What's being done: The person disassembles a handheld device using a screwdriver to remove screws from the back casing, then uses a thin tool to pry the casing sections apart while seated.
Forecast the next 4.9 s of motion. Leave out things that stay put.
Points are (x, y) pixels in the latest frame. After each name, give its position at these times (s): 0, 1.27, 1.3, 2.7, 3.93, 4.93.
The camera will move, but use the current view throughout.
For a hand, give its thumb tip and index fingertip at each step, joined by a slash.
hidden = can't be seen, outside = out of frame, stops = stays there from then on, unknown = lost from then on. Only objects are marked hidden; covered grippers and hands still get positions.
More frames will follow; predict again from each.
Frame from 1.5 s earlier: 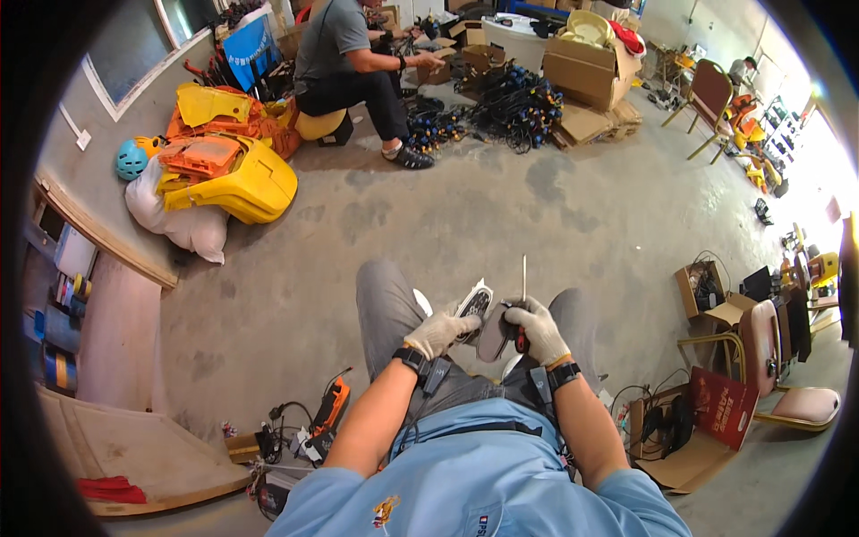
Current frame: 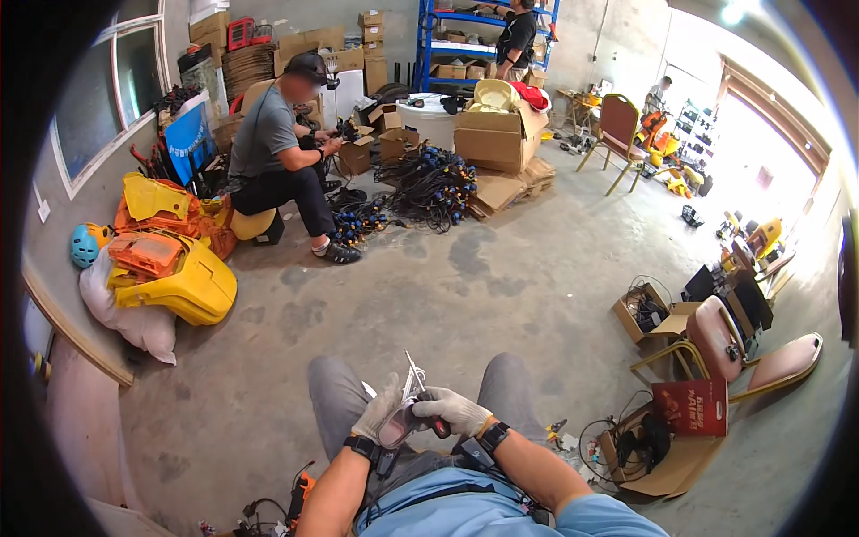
screwdriver with red and black handle: (428, 397) (445, 385) (446, 383) (462, 380) (453, 390) (457, 393)
dark gray device casing: (399, 424) (412, 396) (413, 395) (431, 397) (421, 406) (420, 403)
white-edged device keypad section: (409, 387) hidden hidden (404, 388) (418, 390) (426, 376)
left hand: (397, 375)/(428, 389) (400, 377)/(432, 383) (399, 379)/(431, 384) (416, 401)/(416, 393) (423, 400)/(434, 402) (424, 407)/(432, 396)
right hand: (415, 408)/(407, 405) (428, 385)/(420, 380) (431, 380)/(423, 375) (455, 372)/(445, 368) (440, 389)/(435, 386) (444, 381)/(439, 384)

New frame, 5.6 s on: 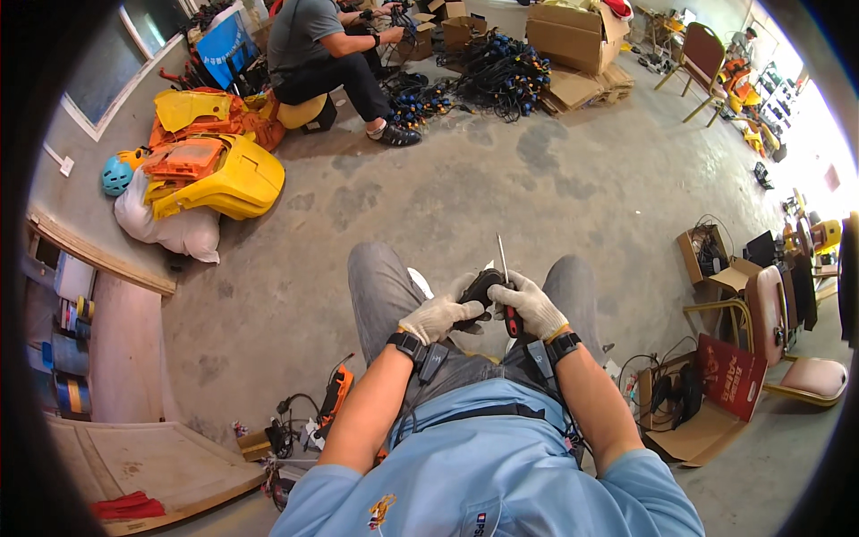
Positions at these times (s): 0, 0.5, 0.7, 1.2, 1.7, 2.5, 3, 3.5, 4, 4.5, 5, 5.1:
dark gray device casing: (476, 295) (471, 305) (470, 310) (448, 303) (448, 299) (447, 299) (447, 300) (448, 298) (448, 298) (443, 305) (457, 296) (456, 301)
left hand: (483, 306)/(486, 285) (482, 303)/(480, 276) (485, 309)/(490, 297) (458, 290)/(462, 283) (455, 287)/(458, 280) (455, 287)/(459, 282) (455, 292)/(456, 281) (457, 293)/(457, 280) (457, 292)/(457, 281) (456, 297)/(456, 287) (464, 294)/(466, 281) (466, 298)/(467, 286)
right hand: (492, 290)/(485, 281) (490, 294)/(483, 285) (481, 297)/(474, 289) (498, 296)/(509, 284) (502, 296)/(510, 281) (501, 298)/(505, 281) (499, 300)/(505, 285) (498, 302)/(505, 288) (498, 301)/(504, 286) (495, 307)/(501, 294) (499, 298)/(505, 287) (500, 301)/(506, 289)

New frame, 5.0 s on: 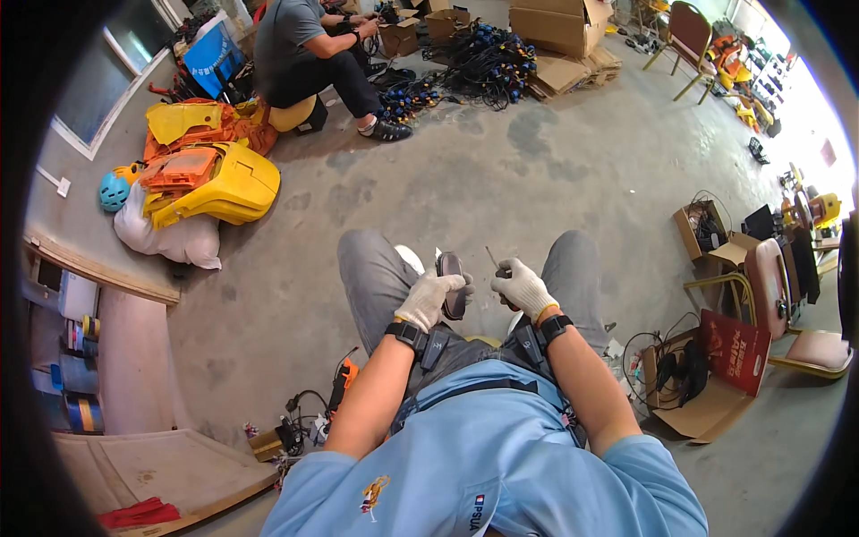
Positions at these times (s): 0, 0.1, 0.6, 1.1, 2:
screwdriver with red and black handle: (503, 273) (503, 277) (507, 285) (517, 294) (531, 242)
left hand: (459, 280)/(461, 268) (462, 284)/(463, 273) (469, 280)/(475, 282) (468, 266)/(473, 270) (466, 275)/(465, 272)
right hand: (495, 283)/(501, 272) (496, 286)/(501, 274) (503, 294)/(509, 278) (510, 301)/(517, 297) (525, 246)/(524, 250)

